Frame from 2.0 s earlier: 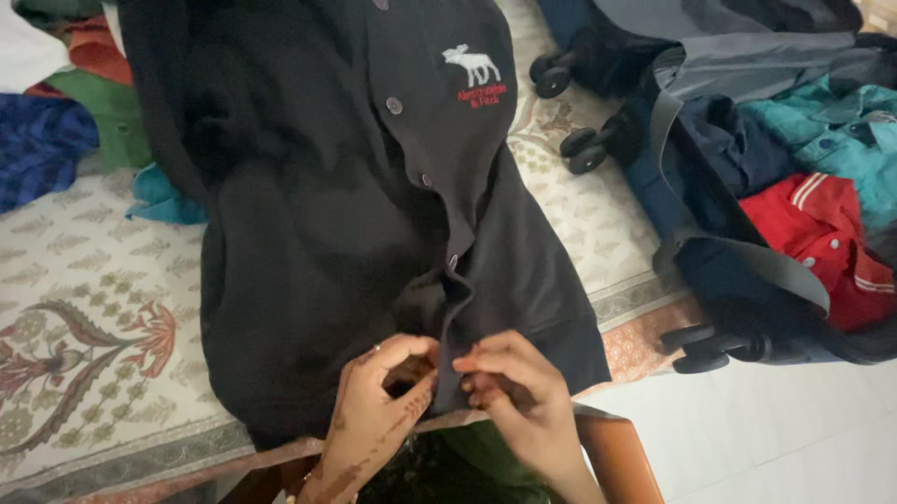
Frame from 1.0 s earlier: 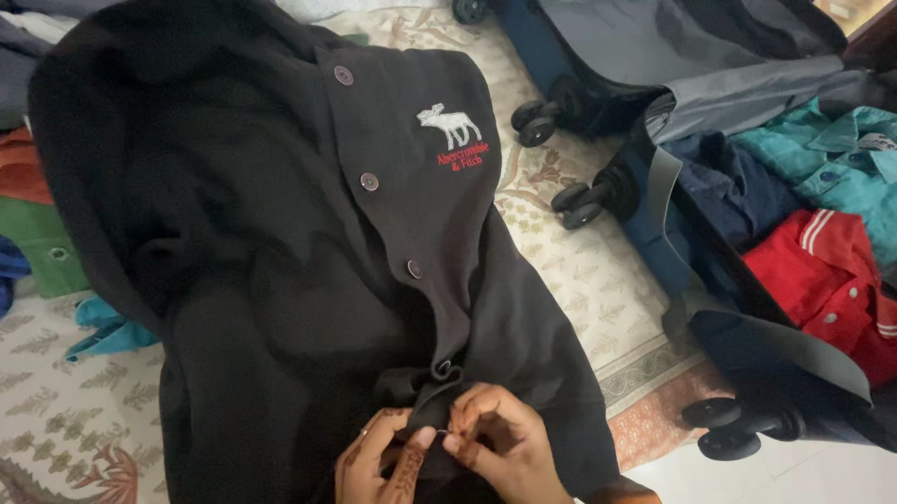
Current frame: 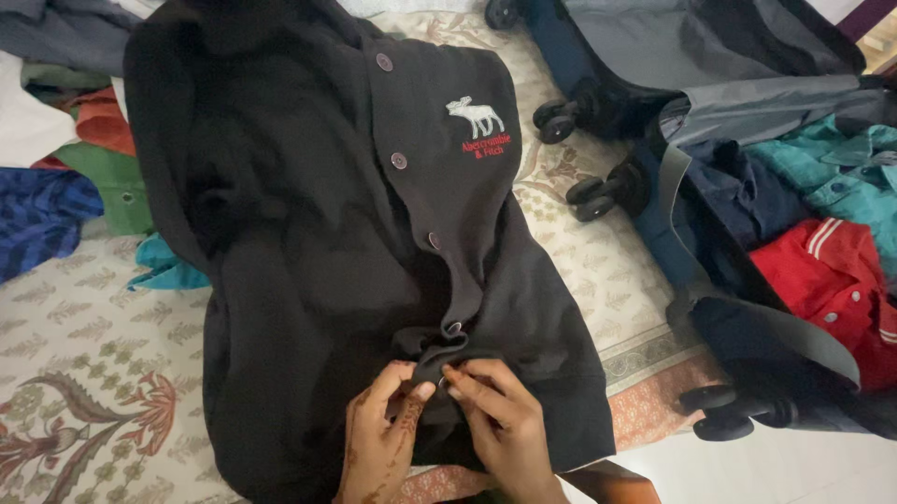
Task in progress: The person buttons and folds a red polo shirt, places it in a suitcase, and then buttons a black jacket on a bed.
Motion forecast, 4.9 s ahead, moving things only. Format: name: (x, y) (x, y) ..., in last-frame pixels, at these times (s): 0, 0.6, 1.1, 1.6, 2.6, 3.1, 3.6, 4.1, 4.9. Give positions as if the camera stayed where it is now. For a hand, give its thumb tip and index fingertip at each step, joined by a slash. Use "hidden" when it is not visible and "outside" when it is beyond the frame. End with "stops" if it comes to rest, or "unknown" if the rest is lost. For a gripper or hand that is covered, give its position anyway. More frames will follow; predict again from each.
black hooded jacket: (371, 252) (367, 250) (372, 250) (374, 243) (365, 239) (356, 235) (335, 217) (327, 115) (393, 235)
left hand: (431, 383)/(430, 383) (441, 393)/(418, 358) (433, 396)/(423, 353) (363, 289)/(365, 262) (322, 168)/(334, 151) (338, 185)/(328, 160) (65, 125)/(151, 73) outside/(17, 54) (241, 172)/(203, 158)
right hand: (454, 394)/(447, 368) (466, 393)/(459, 372) (463, 397)/(462, 393) (506, 203)/(507, 191) (434, 231)/(399, 191) (397, 283)/(360, 260) (356, 285)/(350, 264) (494, 142)/(506, 128) (435, 215)/(444, 163)

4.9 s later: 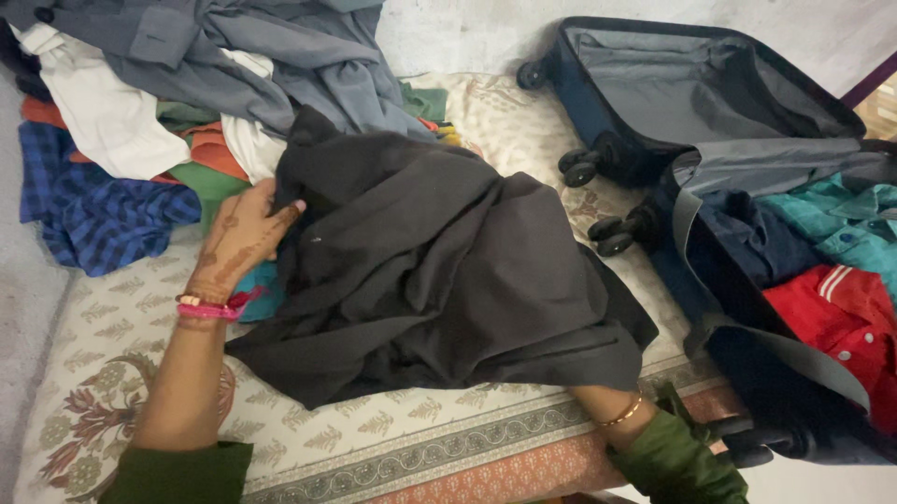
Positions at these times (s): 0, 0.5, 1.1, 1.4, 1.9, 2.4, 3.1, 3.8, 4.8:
black hooded jacket: (435, 266) (415, 242) (413, 256) (404, 264) (422, 295) (426, 306) (408, 330) (399, 328) (477, 330)
left hand: (308, 208)/(276, 195) (145, 146)/(111, 121) (165, 158)/(177, 147) (141, 162)/(167, 142) (389, 252)/(366, 214) (273, 248)/(269, 228) (211, 409)/(221, 371) (223, 404)/(212, 390) (597, 332)/(661, 298)
right hand: (471, 251)/(481, 205) (486, 221)/(515, 163) (475, 234)/(492, 190) (474, 267)/(485, 226) (483, 306)/(485, 272) (476, 326)/(471, 300) (531, 479)/(508, 466) (632, 412)/(606, 365) (659, 351)/(663, 339)

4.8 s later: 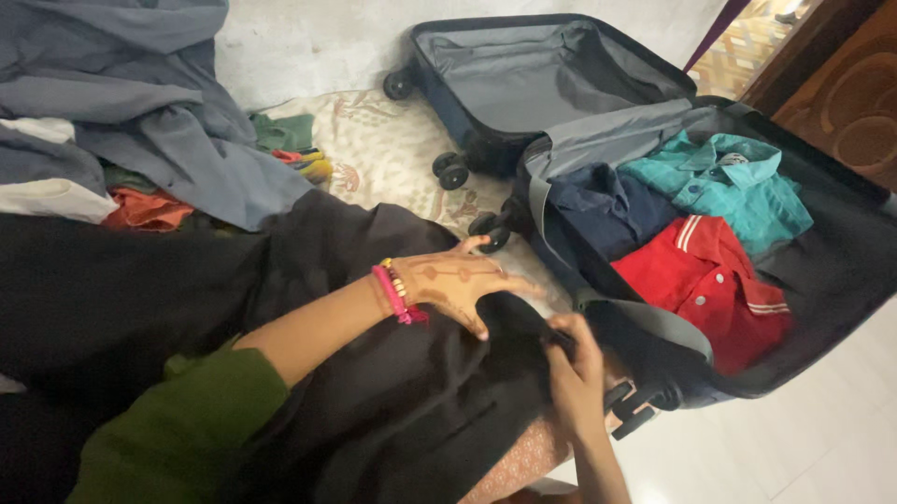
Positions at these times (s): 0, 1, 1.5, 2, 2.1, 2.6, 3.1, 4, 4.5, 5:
black hooded jacket: (336, 378) (378, 346) (381, 343) (388, 337) (377, 339) (361, 341) (359, 328) (334, 364) (289, 370) (255, 389)
left hand: (480, 341)/(535, 291) (472, 207)/(468, 157) (434, 162)/(433, 154) (456, 191)/(465, 151) (451, 192)/(460, 158) (395, 208)/(372, 197) (385, 194)/(390, 170) (424, 291)/(427, 250) outside (298, 472)/(260, 409)
right hand: (545, 344)/(546, 332) (652, 416)/(660, 409) (611, 401)/(630, 370) (584, 403)/(584, 367) (562, 396)/(554, 367) (441, 399)/(479, 326) (443, 399)/(480, 332) outside/(481, 387) (559, 470)/(499, 425) (540, 491)/(499, 445)

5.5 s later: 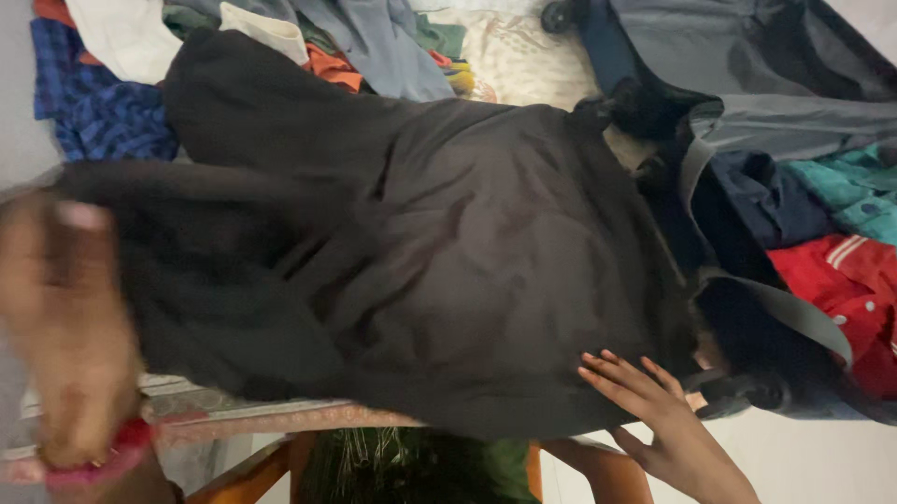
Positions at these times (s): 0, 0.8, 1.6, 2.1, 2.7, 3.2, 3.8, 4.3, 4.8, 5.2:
black hooded jacket: (385, 252) (377, 262) (391, 232) (400, 221) (395, 219) (377, 224) (387, 230) (370, 244) (352, 253) (328, 253)
left hand: (116, 219)/(112, 227) (343, 461)/(351, 452) (326, 380)/(322, 317) (343, 300)/(350, 250) (383, 362)/(423, 294) (368, 425)/(399, 338) (448, 339)/(462, 287) (416, 378)/(425, 334) (195, 330)/(131, 286) (188, 354)/(164, 343)
right hand: (609, 434)/(578, 366) (627, 432)/(624, 404) (686, 323)/(679, 291) (645, 248)/(627, 212) (649, 299)/(612, 242) (675, 336)/(621, 277) (532, 347)/(535, 282) (488, 296)/(484, 271) (316, 229)/(300, 196) (284, 132)/(240, 109)

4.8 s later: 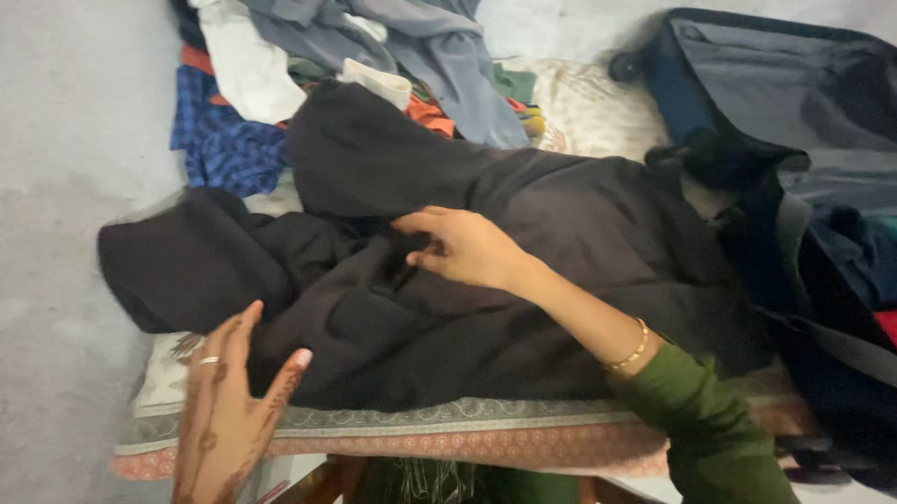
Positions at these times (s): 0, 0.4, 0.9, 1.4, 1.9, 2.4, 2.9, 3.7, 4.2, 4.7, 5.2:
black hooded jacket: (442, 287) (422, 285) (425, 296) (419, 294) (418, 281) (427, 272) (455, 288) (462, 276) (454, 274) (451, 282) (481, 289)
left hand: (304, 348)/(253, 303) (290, 370)/(265, 357) (266, 386)/(255, 355) (231, 382)/(199, 375) (397, 360)/(396, 304) (368, 368)/(401, 341) (356, 407)/(386, 379) (335, 396)/(315, 379) (325, 398)/(311, 384) (324, 406)/(317, 392) (508, 269)/(497, 263)
right hand: (411, 262)/(399, 231) (398, 176)/(367, 156) (397, 169)/(372, 91) (402, 183)/(376, 106) (453, 143)/(432, 70) (713, 93)/(718, 94) (759, 295)/(717, 261) (775, 270)/(787, 260) (684, 314)/(693, 283) (645, 316)/(660, 272) (647, 225)/(651, 206)

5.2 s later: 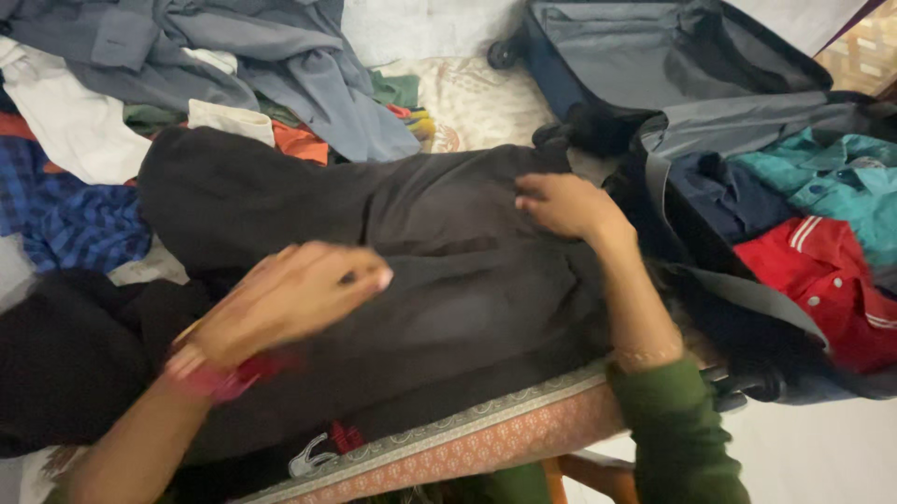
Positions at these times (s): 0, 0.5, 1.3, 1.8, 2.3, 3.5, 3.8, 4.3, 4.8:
black hooded jacket: (357, 308) (387, 292) (386, 282) (383, 291) (382, 301) (384, 313) (386, 312) (385, 310) (367, 316)
left hand: (378, 282)/(373, 277) (397, 195)/(382, 158) (389, 180)/(391, 159) (403, 196)/(392, 171) (382, 232)/(392, 209) (430, 249)/(420, 205) (431, 252)/(417, 205) (439, 259)/(417, 196) (432, 256)/(414, 200)
right hand: (520, 205)/(523, 184) (492, 189)/(510, 161) (529, 186)/(513, 129) (543, 189)/(523, 161) (575, 193)/(550, 175) (567, 186)/(561, 186) (580, 153)/(583, 149) (501, 170)/(502, 147) (454, 206)/(455, 185)

